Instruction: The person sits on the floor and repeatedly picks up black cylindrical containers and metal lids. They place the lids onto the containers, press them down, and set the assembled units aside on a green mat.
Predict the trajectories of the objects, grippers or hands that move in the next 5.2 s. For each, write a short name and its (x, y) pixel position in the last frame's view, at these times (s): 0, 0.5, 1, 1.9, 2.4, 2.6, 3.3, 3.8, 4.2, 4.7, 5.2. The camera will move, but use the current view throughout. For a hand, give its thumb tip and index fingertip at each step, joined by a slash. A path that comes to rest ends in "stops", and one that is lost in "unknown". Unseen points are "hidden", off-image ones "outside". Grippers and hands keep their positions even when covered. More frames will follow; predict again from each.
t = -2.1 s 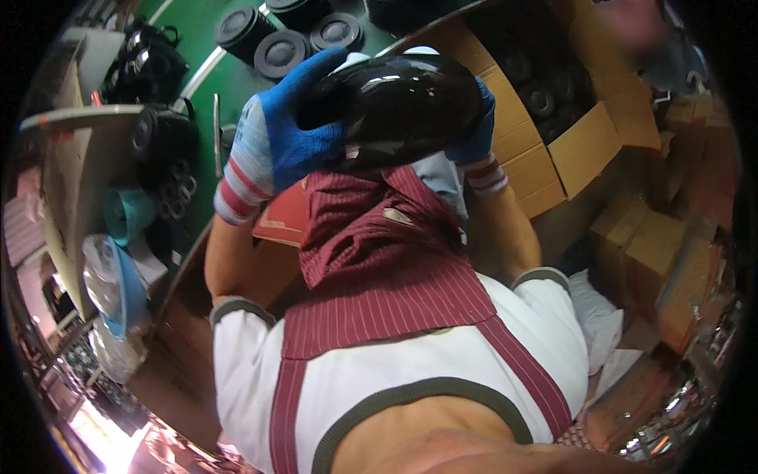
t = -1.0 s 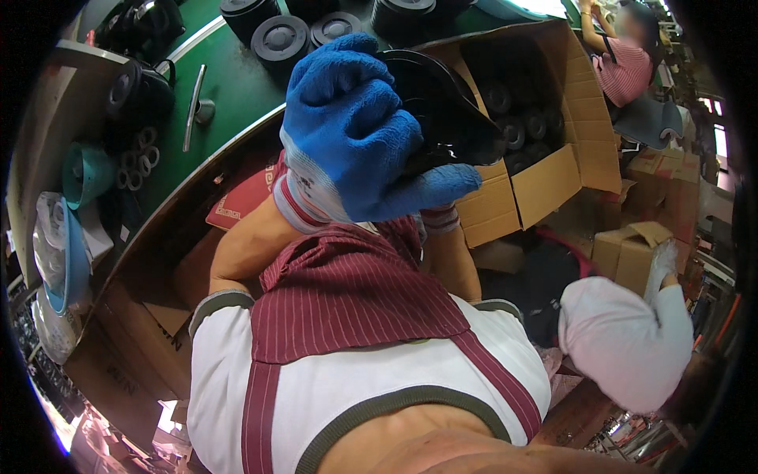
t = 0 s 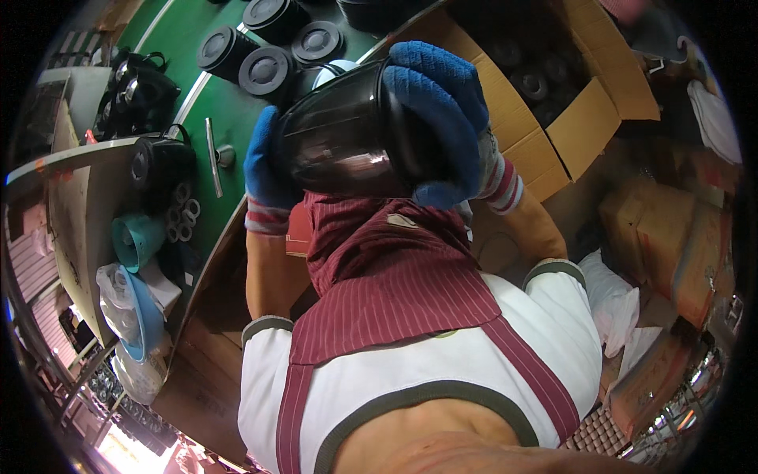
glossy black thermos jug: (355, 133) (359, 130) (377, 179) (382, 184) stops
metal T-handle wrench: (217, 156) (217, 156) (210, 145) (350, 112) (365, 141) (377, 139) (346, 142) (364, 145) (372, 140) (367, 139) (307, 103)
left hand: (262, 125)/(292, 101) (250, 144)/(271, 118) (234, 140)/(211, 138) (368, 141)/(334, 122) (358, 142)/(345, 122) (360, 149)/(367, 127) (376, 90)/(359, 108) (414, 80)/(404, 100) (437, 62)/(437, 103) (445, 58)/(453, 102) (263, 66)/(303, 67)
right hand: (412, 194)/(395, 79) (455, 141)/(434, 56) (360, 170)/(346, 130) (340, 80)/(320, 81) (383, 97)/(355, 93) (420, 111)/(396, 106) (424, 207)/(442, 190) (392, 233)/(414, 218) (383, 239)/(360, 241) (351, 251)/(348, 232) (485, 117)/(466, 86)

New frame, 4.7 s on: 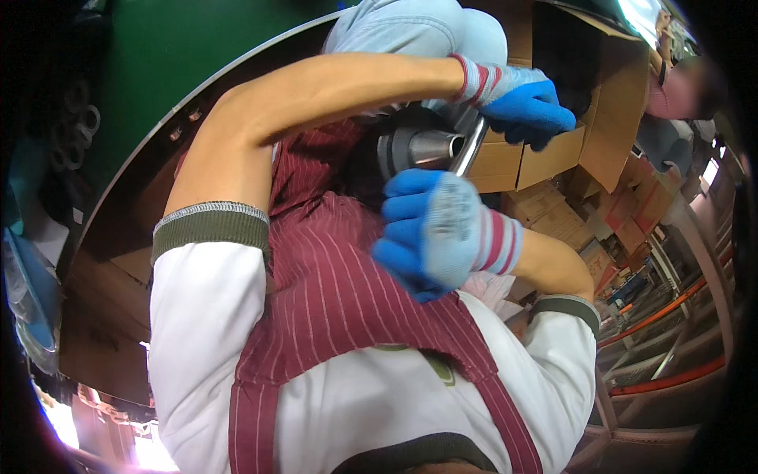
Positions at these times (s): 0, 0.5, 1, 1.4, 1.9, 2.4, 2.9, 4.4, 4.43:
glossy black thermos jug: (379, 154) (379, 154) (392, 153) (449, 164) (479, 118) (467, 199) (452, 110) (420, 193) (421, 192)
metal T-handle wrench: (456, 146) (390, 29) (129, 33) (154, 41) stops
left hand: (572, 126)/(532, 145) outside (149, 38)/(120, 44) (198, 67)/(148, 41) (291, 136)/(219, 118) (435, 290)/(513, 186) (391, 260)/(368, 205) (438, 211)/(440, 134) (438, 207)/(437, 125)
right hand: (395, 277)/(390, 250) (555, 192)/(554, 145) (402, 214)/(473, 141) (449, 247)/(531, 223) (487, 230)/(603, 214) (548, 146)/(517, 84) (574, 138)/(570, 69) (476, 202)/(487, 133) (486, 202)/(492, 125)

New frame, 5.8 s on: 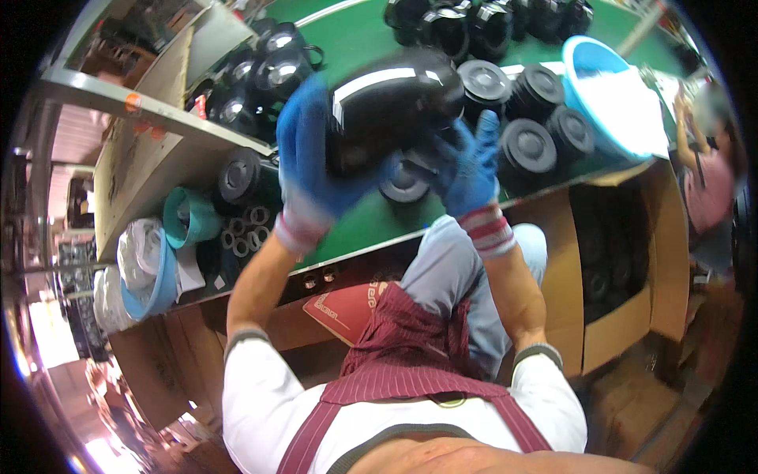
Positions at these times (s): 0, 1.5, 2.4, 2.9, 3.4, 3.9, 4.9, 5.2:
glossy black thermos jug: (385, 109) hidden hidden hidden (311, 85) stops
glossy black thermos jug: hidden (379, 277) (364, 224) (368, 230) (376, 256) (397, 269) (439, 294) (439, 295)
round black screw-on cap: (454, 182) (454, 182) (454, 171) (462, 162) (438, 258) (481, 306) (519, 314) (520, 336)
left hand: (386, 151)/(336, 85) (351, 313)/(363, 298) (355, 244)/(352, 213) (370, 251)/(371, 220) (348, 258)/(354, 232) (362, 268)/(370, 235) (388, 267)/(384, 237) (390, 270)/(388, 236)
right hand: (494, 129)/(448, 117) (403, 314)/(402, 298) (446, 180)/(458, 144) (444, 183)/(447, 143) (432, 294)/(453, 214) (457, 348)/(499, 268) (527, 310)/(533, 263) (519, 363)/(545, 286)

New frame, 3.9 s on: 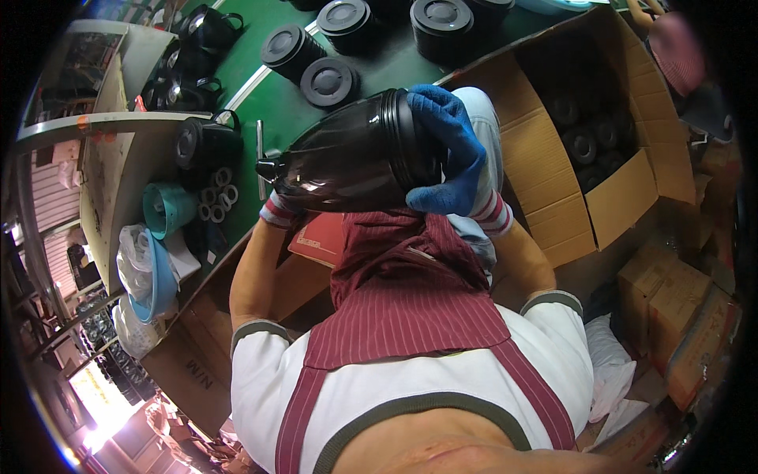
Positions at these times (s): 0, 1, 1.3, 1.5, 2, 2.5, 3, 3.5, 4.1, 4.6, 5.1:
glossy black thermos jug: (343, 156) (371, 150) (369, 149) (368, 157) (341, 212) (356, 166) (351, 151) (345, 159) (376, 175) (486, 168) (460, 190)
round black screw-on cap: (415, 145) (464, 144) (455, 151) (448, 158) (327, 229) (434, 146) (424, 128) (403, 139) (462, 160) hidden hidden
left hand: (326, 179)/(326, 147) (323, 148)/(308, 120) (331, 154)/(321, 125) (326, 160)/(331, 139) (374, 181)/(377, 158) (309, 169)/(304, 144) (294, 172)/(302, 142) (316, 171)/(319, 149) (315, 167)/(310, 129) (432, 207)/(444, 122) (300, 143)/(276, 134)
right hand: (409, 202)/(416, 98) (468, 134)/(458, 88) (466, 180)/(465, 91) (445, 205)/(459, 106) (377, 268)/(335, 210) (437, 140)/(424, 103) (433, 163)/(423, 93) (419, 189)/(413, 98) (451, 177)/(456, 118) (510, 143)/(485, 124) (492, 167)/(474, 119)

